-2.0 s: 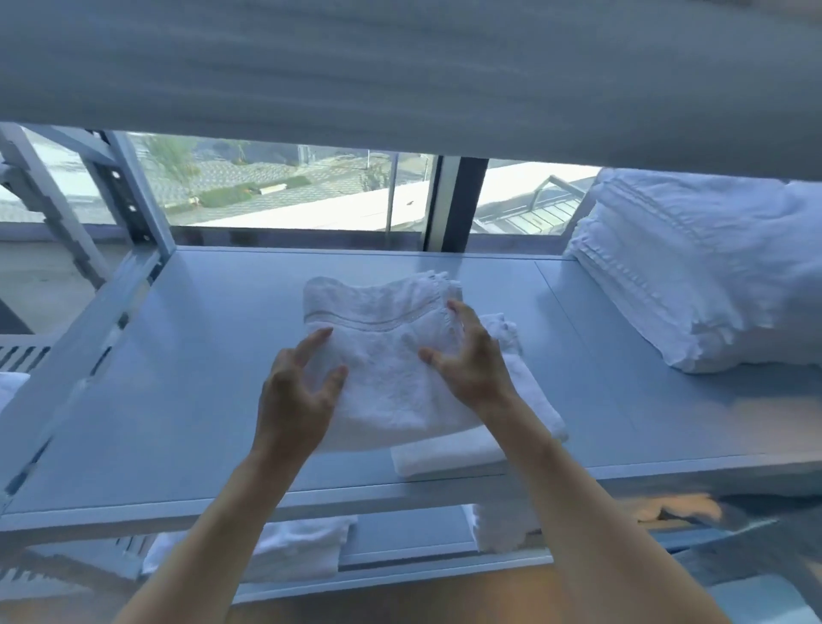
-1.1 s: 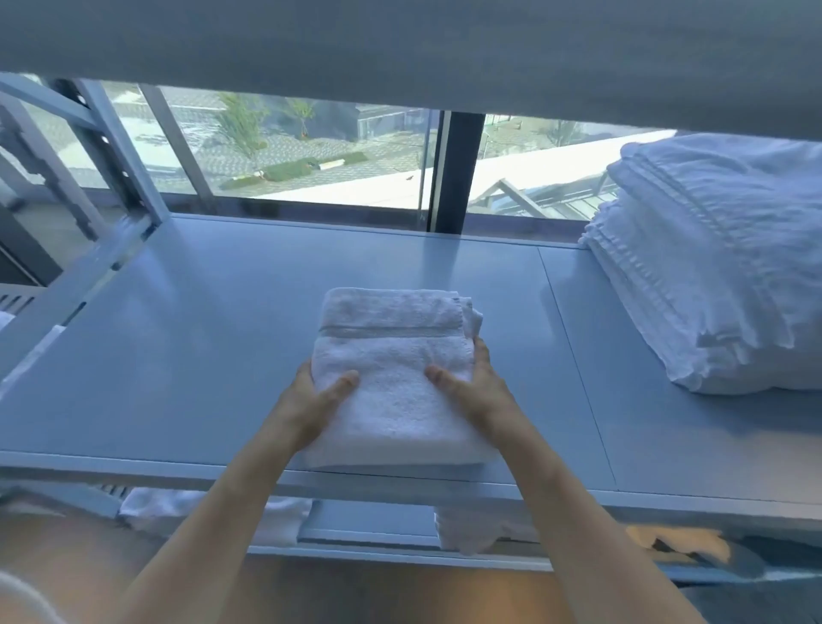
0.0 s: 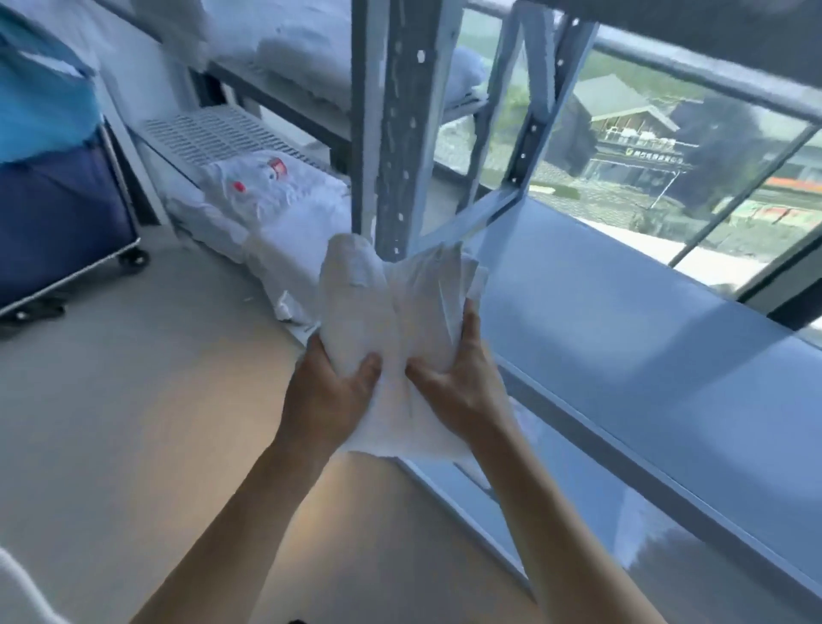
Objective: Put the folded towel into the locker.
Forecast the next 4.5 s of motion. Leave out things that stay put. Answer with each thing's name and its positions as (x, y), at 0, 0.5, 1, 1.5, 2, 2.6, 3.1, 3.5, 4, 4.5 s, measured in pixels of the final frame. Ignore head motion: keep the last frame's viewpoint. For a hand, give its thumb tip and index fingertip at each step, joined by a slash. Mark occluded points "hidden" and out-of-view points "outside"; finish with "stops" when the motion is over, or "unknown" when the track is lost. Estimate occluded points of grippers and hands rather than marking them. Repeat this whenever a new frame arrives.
folded white towels: (399, 345) outside outside outside outside outside outside outside outside outside
left hand: (378, 351)/(342, 334) outside outside outside outside outside outside outside outside outside
right hand: (410, 360)/(473, 288) outside/(18, 262) outside outside outside outside outside outside outside outside

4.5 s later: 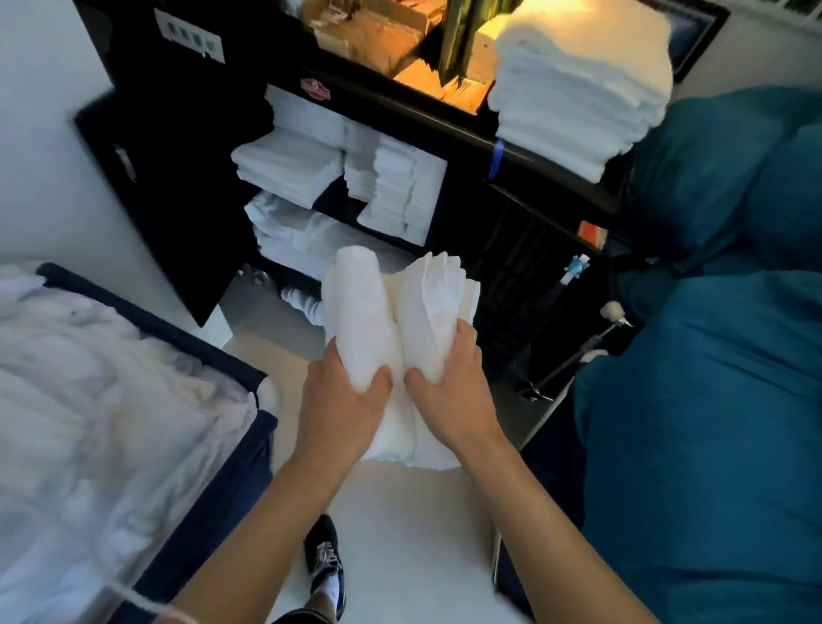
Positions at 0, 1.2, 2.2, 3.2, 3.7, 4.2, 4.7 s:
folded white towels: (399, 352) (338, 169) (280, 143) (280, 135) stops
left hand: (387, 366)/(357, 346) (332, 184)/(303, 183) (254, 152)/(235, 140) (257, 143)/(239, 123) (261, 131)/(238, 117) (248, 148)/(260, 126) (246, 148)/(258, 128)
right hand: (410, 370)/(447, 322) (348, 181)/(363, 157) (302, 159)/(312, 146) (286, 164)/(309, 162) (289, 149)/(320, 160) (280, 162)/(288, 135) (282, 166)/(290, 138)

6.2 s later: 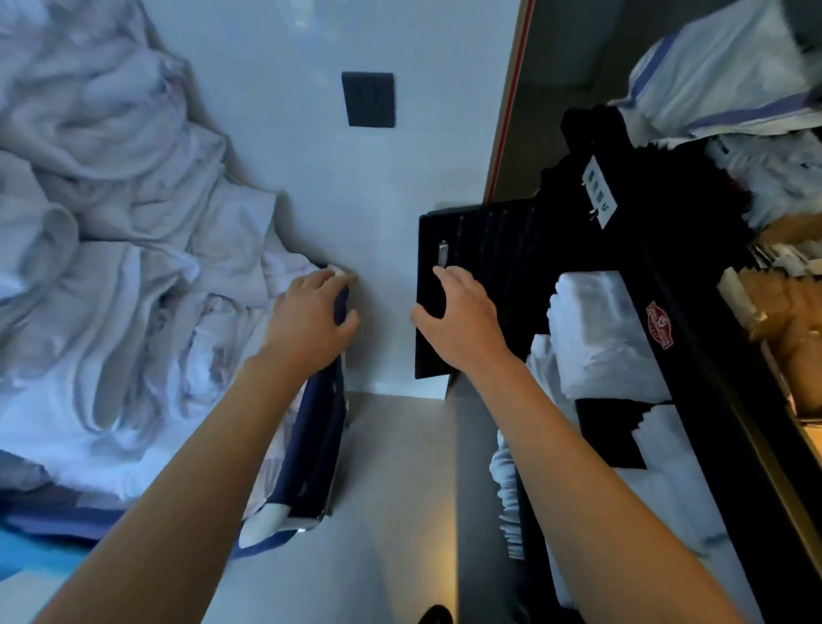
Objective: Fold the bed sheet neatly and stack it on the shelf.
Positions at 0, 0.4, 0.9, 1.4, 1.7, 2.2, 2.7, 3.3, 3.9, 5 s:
left hand: (352, 314)/(347, 280) (109, 368)/(84, 320) outside unknown
right hand: (415, 304)/(438, 267) (200, 333)/(223, 281) outside outside outside unknown

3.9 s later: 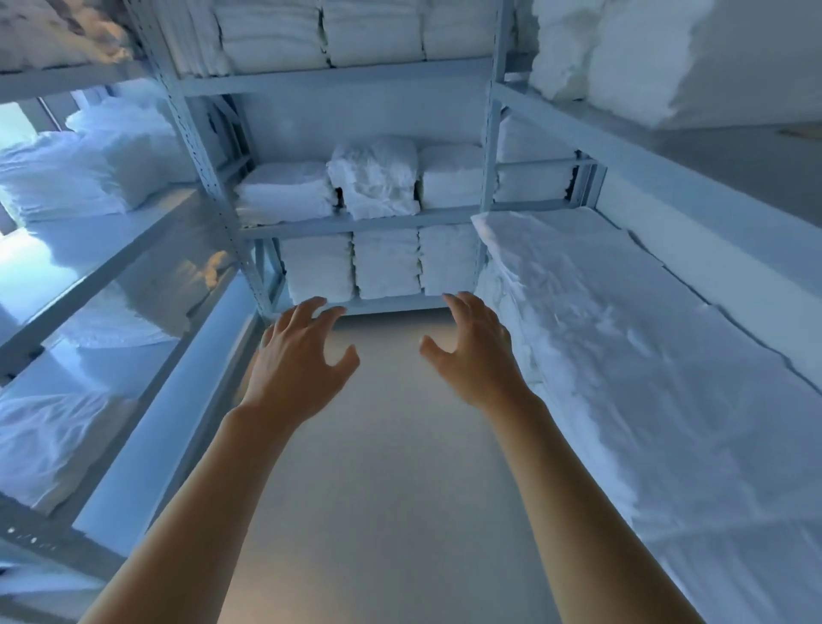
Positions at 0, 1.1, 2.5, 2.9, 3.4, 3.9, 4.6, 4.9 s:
white bed sheet: (572, 268) (572, 268) (572, 268) (572, 268) (572, 268) (572, 268) (572, 268) (552, 263)
left hand: (354, 346)/(341, 310) (412, 227)/(411, 214) (492, 198)/(498, 192) (499, 216)/(510, 213) (511, 244)/(524, 240) (505, 243)/(518, 243) (484, 216)/(480, 213) (484, 214)/(481, 218)
right hand: (424, 336)/(448, 291) (448, 231)/(467, 216) (513, 200)/(531, 197) (515, 223)/(534, 227) (521, 246)/(538, 244) (516, 256)/(533, 254) (495, 216)/(505, 212) (501, 212)/(510, 211)

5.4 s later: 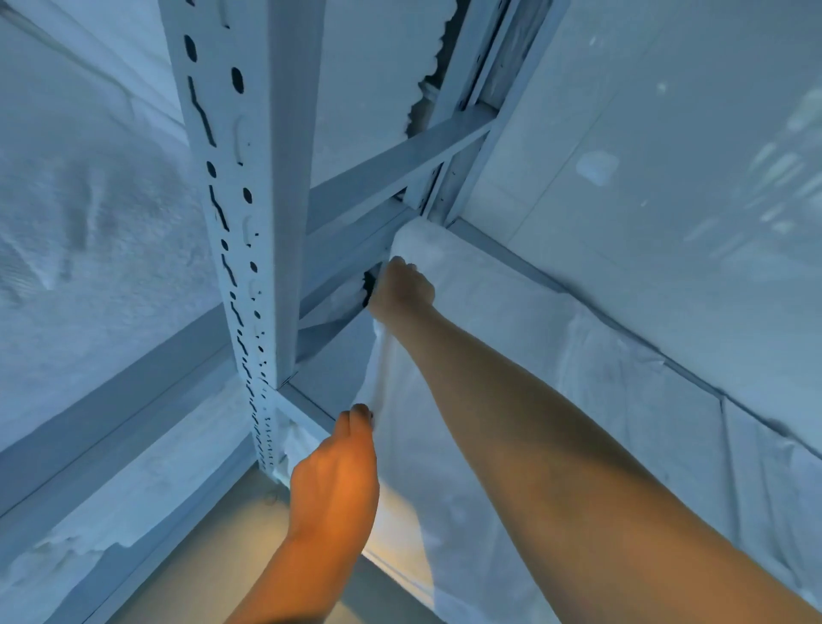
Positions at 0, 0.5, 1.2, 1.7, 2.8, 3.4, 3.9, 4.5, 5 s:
white bed sheet: (539, 405) (516, 432) (557, 478) (553, 489) (510, 470) (506, 487) (509, 502) (507, 497) (520, 494)
left hand: (356, 476)/(365, 436) (413, 523)/(410, 488) outside (614, 585)/(605, 533) (553, 472)/(552, 431) (539, 525)/(539, 472) (500, 594)/(529, 528) (449, 585)/(514, 524) (547, 453)/(595, 421)
right hand: (380, 300)/(396, 277) (448, 296)/(438, 287) (767, 397)/(758, 386) (672, 518)/(684, 488) (597, 508)/(607, 470) (626, 561)/(638, 520) outside/(630, 603) outside/(611, 591) (755, 559)/(739, 507)

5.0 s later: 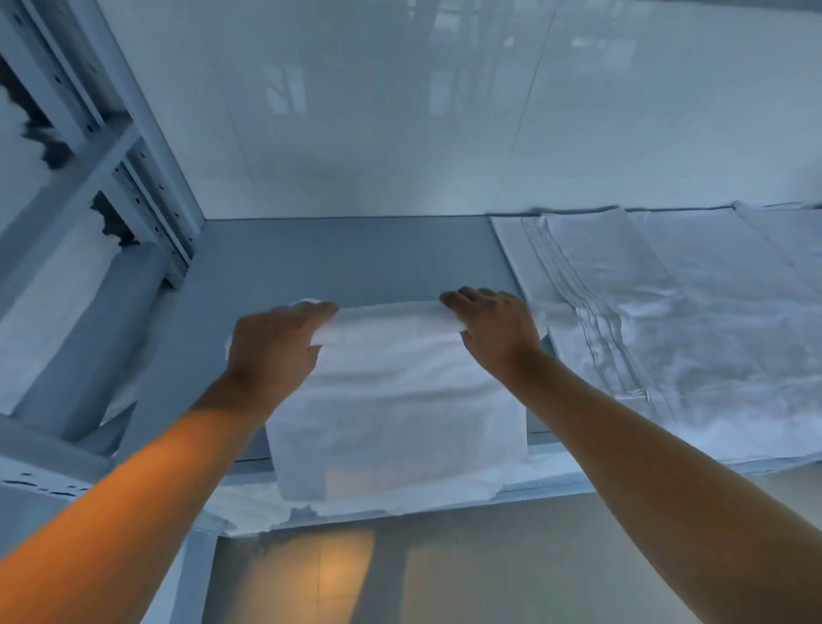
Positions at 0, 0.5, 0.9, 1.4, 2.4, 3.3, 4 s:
white bed sheet: (392, 392) (355, 316) (363, 363) (347, 355) (335, 358) (255, 320) (350, 316)
left hand: (309, 366)/(326, 319) (310, 422)/(316, 365) (331, 385)/(323, 362) (332, 394)/(305, 362) (310, 428)/(293, 386) (223, 374)/(209, 345) (558, 348)/(545, 320)
right hand: (470, 327)/(449, 302) (461, 377)/(424, 339) (371, 382)/(372, 347) (370, 362)/(363, 331) (373, 401)/(385, 363) (279, 359)/(292, 325) (589, 337)/(592, 312)

